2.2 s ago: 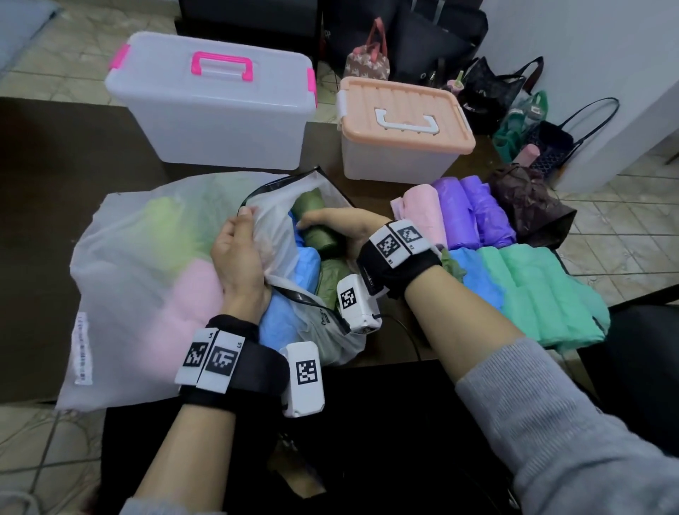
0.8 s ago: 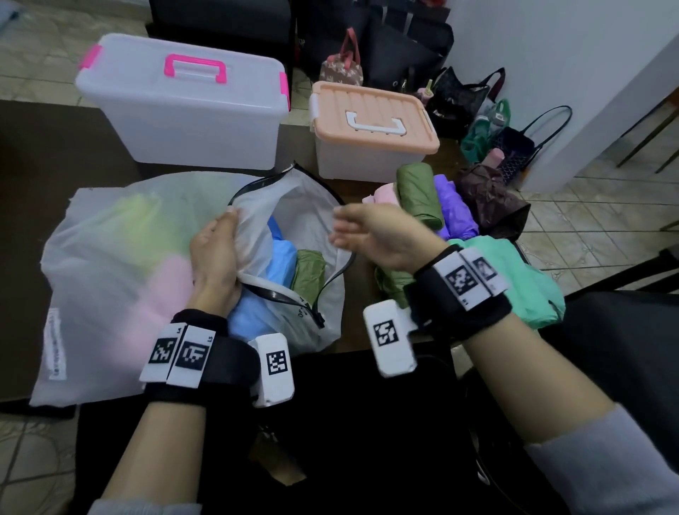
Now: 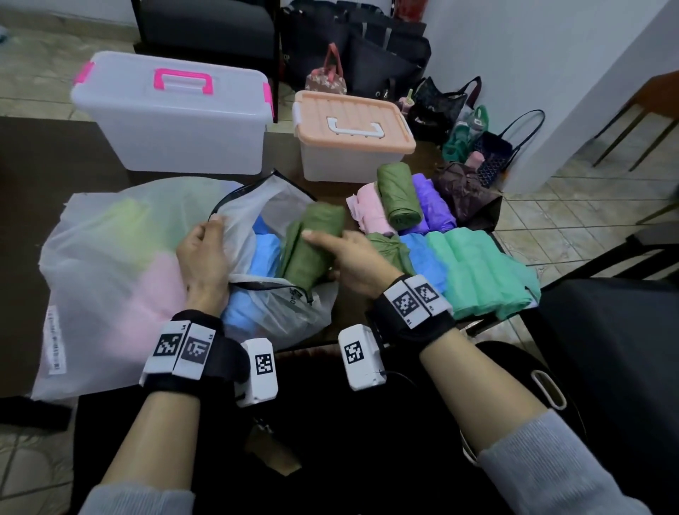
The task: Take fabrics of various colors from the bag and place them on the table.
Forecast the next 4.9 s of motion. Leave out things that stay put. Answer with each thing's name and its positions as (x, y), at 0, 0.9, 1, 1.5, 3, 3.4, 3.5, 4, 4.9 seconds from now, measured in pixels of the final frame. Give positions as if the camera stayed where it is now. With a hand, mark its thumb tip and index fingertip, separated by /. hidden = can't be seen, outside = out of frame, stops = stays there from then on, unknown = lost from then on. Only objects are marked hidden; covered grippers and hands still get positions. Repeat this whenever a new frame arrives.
translucent white zip bag: (154, 276) (141, 277) (137, 277) (136, 276) (144, 276) (152, 276) (152, 277) (149, 275) (146, 276)
crinkled olive green fabric roll: (311, 247) (411, 239) stops
light blue fabric roll: (258, 274) (258, 274) (258, 274) (249, 261) (276, 253) (323, 157) (340, 143) (337, 191) (347, 210)
left hand: (216, 214)/(225, 233) (198, 208)/(210, 217) (191, 212)/(203, 223) (181, 224)/(198, 232) (200, 223)/(213, 232) (206, 220)/(223, 223) (207, 222)/(218, 233) (200, 222)/(200, 246) (195, 220)/(199, 246)
right hand: (298, 235)/(302, 234) (362, 181)/(366, 184) (303, 204)/(301, 212) (221, 269)/(246, 267) (265, 253)/(277, 253) (322, 140)/(327, 134) (331, 126)/(345, 120) (340, 205)/(345, 171) (247, 225)/(259, 232)

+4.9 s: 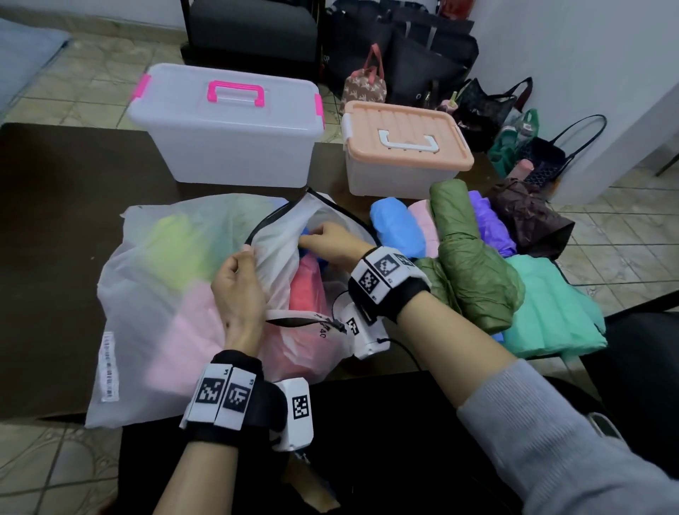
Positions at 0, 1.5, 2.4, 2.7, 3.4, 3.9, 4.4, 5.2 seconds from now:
translucent white zip bag: (196, 303) (199, 298) (215, 299) (211, 300) (207, 299) stops
royal blue fabric roll: (307, 240) (500, 188) (497, 215) stops
coral red fabric roll: (307, 290) (307, 290) (307, 290) (307, 290) (306, 305) (383, 220) (448, 222) (418, 219)
left hand: (246, 243)/(250, 272) (246, 248)/(262, 270) (281, 260)/(278, 291) (269, 266)/(278, 296) (258, 270)/(267, 288) (251, 266)/(259, 287) (255, 267)/(265, 284) (247, 262)/(262, 278)
right hand: (295, 245)/(307, 254) (480, 208)/(513, 193) (458, 170)/(456, 144) (314, 298)/(305, 290) (284, 306)/(299, 306) (377, 198)/(378, 208) (411, 184)/(414, 182) (378, 225)/(372, 197)

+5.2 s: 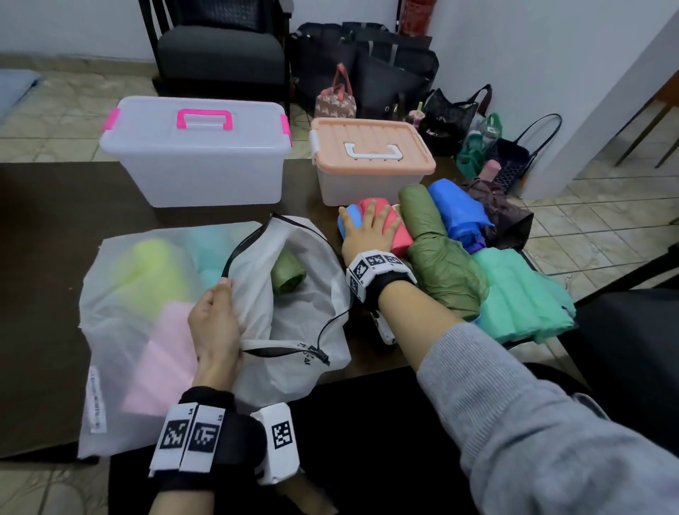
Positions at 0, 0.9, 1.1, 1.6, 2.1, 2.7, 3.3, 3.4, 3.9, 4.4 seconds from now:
translucent white zip bag: (186, 319) (230, 317) (239, 314) (294, 259) (304, 221) (240, 304) (166, 314) (157, 311) (141, 317) (153, 317)
light pink fabric roll: (162, 359) (162, 359) (162, 359) (162, 359) (162, 359) (162, 359) (305, 346) (299, 343) (321, 285) (369, 295)
left hand: (225, 277)/(239, 291) (109, 300)/(105, 320) (138, 262)/(165, 281) (258, 148)/(253, 187) (263, 78)/(281, 113) (100, 225)/(56, 211) (224, 262)/(220, 272) (207, 263)/(209, 276) (181, 266)/(194, 276) (178, 270)/(194, 291)
right hand: (351, 232)/(344, 206) (330, 280)/(332, 253) (355, 256)/(353, 236) (372, 257)/(362, 230) (362, 260)/(362, 232) (364, 254)/(346, 235) (293, 359)/(282, 320) (287, 357)/(278, 314) (310, 292)/(322, 267) (366, 306)/(388, 282)

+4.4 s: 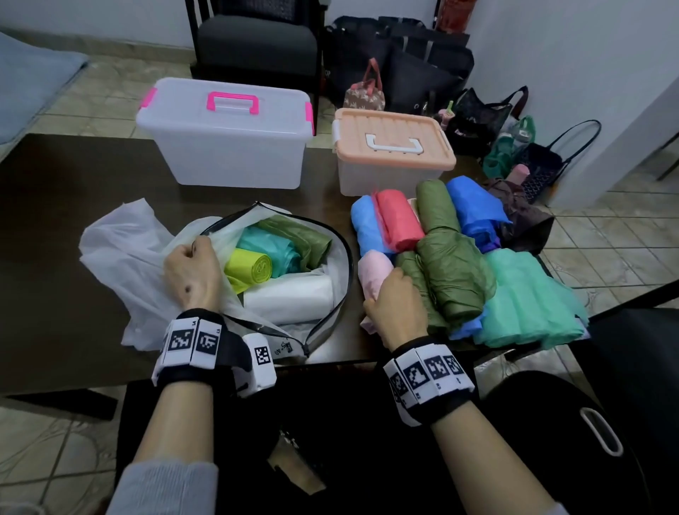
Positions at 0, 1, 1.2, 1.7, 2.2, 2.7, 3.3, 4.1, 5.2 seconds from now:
translucent white zip bag: (170, 281) (157, 281) (154, 278) (179, 281) (202, 279) (199, 278) (180, 278) (185, 282) (227, 287)
yellow-green fabric roll: (247, 269) (229, 263) (230, 262) (285, 248) (519, 222) (519, 261) (527, 279) stops
white fabric roll: (289, 297) (289, 297) (289, 297) (289, 297) (289, 297) (289, 297) (289, 297) (259, 295) (502, 235)
left hand: (196, 241)/(209, 262) (198, 228)/(206, 248) (198, 222)/(207, 243) (207, 221)/(218, 241) (224, 238)/(224, 249) (225, 242)/(225, 252) (216, 230)/(225, 254) (211, 244)/(220, 257) (216, 245)/(226, 259)
right hand: (372, 294)/(396, 273) (232, 277)/(236, 245) (226, 269)/(236, 255) (293, 255)/(298, 259) (504, 236)/(533, 217) (517, 286)/(541, 252) (485, 228)/(495, 198) (272, 311)/(272, 290) (496, 248)/(523, 232)

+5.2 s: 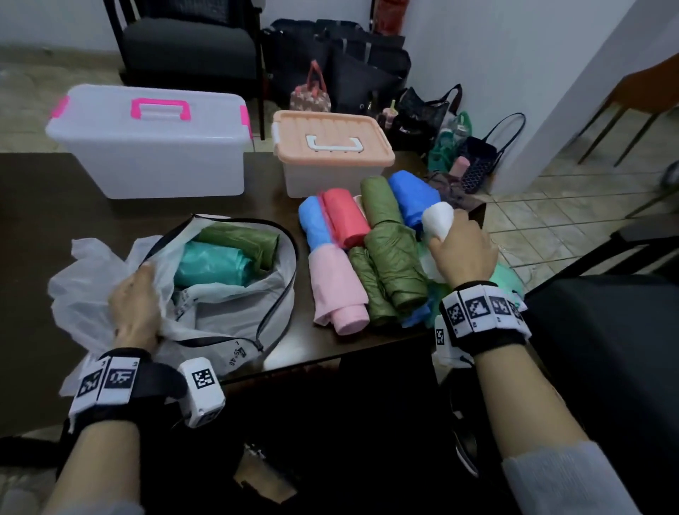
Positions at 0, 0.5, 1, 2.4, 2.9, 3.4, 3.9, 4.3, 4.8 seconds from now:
white fabric roll: (438, 223) (414, 241) (429, 254) stops
teal fabric roll: (213, 265) (213, 265) (213, 265) (320, 209) (444, 158) (435, 193) (442, 198) stops
right hand: (435, 236)/(458, 219) (403, 237)/(418, 221) (250, 230)/(239, 226) (326, 212)/(319, 213) (441, 169)/(461, 152) (423, 180)/(442, 187) (447, 179)/(458, 191) unknown

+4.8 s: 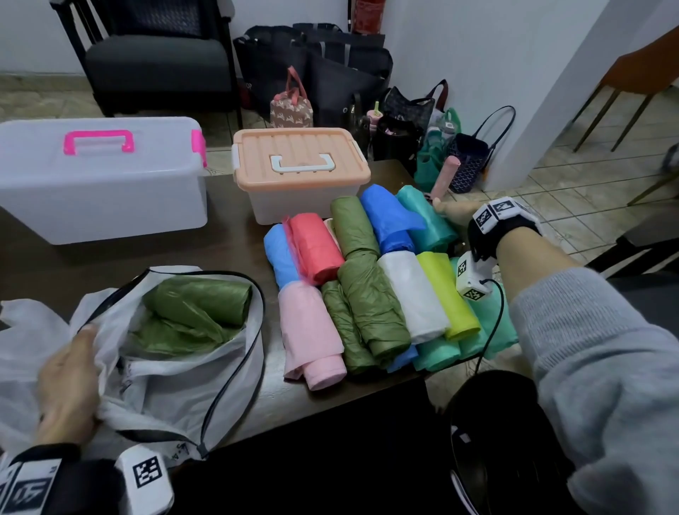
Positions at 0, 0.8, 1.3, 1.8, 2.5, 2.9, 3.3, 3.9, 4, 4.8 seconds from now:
translucent white zip bag: (125, 370) (126, 376) (130, 373) (132, 378) (151, 364) (145, 365) (150, 354) (105, 327) (88, 331) (29, 378)
loose olive green fabric roll: (193, 314) (193, 314) (177, 317) (172, 319) (284, 213) (306, 215) (292, 228) stops

